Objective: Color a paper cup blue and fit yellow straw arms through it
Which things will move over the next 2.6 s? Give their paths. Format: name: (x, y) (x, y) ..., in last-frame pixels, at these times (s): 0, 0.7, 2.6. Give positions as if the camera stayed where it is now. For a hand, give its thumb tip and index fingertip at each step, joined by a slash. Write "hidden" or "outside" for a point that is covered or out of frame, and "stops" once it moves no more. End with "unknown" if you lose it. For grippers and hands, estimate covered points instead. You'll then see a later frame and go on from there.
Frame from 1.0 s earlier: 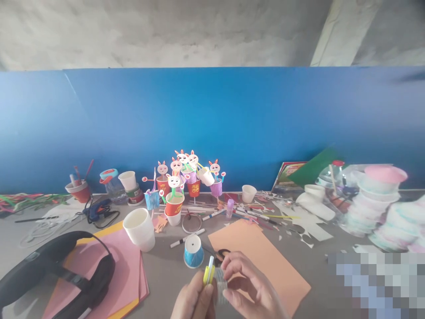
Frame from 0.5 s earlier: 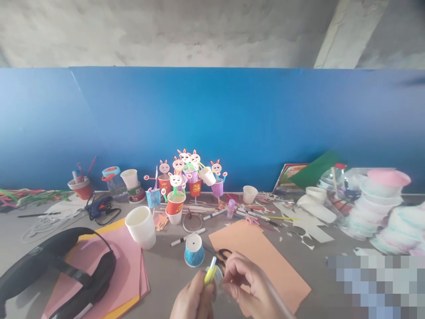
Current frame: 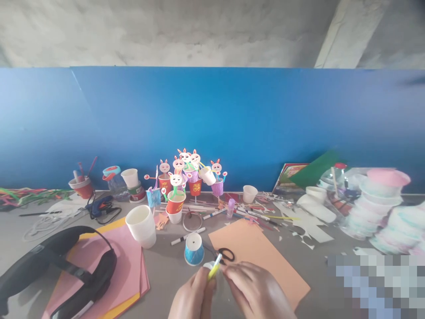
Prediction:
clear tape roll: (210, 269) hidden (233, 260)
right hand: (232, 276)/(219, 279) (231, 282)/(222, 284) (235, 273)/(233, 271)

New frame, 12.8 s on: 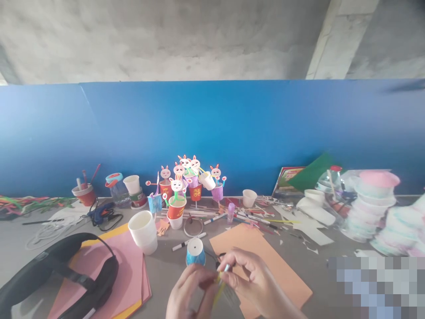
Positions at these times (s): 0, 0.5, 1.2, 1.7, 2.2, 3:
yellow and blue straw bundle: (220, 284) (218, 281) (212, 286) (215, 283) (216, 275) hidden
clear tape roll: (227, 300) (228, 296) (229, 292) (225, 303) (218, 296) (208, 286)
left hand: (215, 283)/(218, 285) (219, 282)/(214, 293) (216, 279)/(213, 286) (217, 282)/(217, 280) (201, 288)/(218, 262) unknown
right hand: (220, 269)/(220, 277) (217, 273)/(217, 274) (228, 276)/(227, 271) (220, 271)/(221, 281) (222, 262)/(222, 270) (208, 303)/(213, 290)

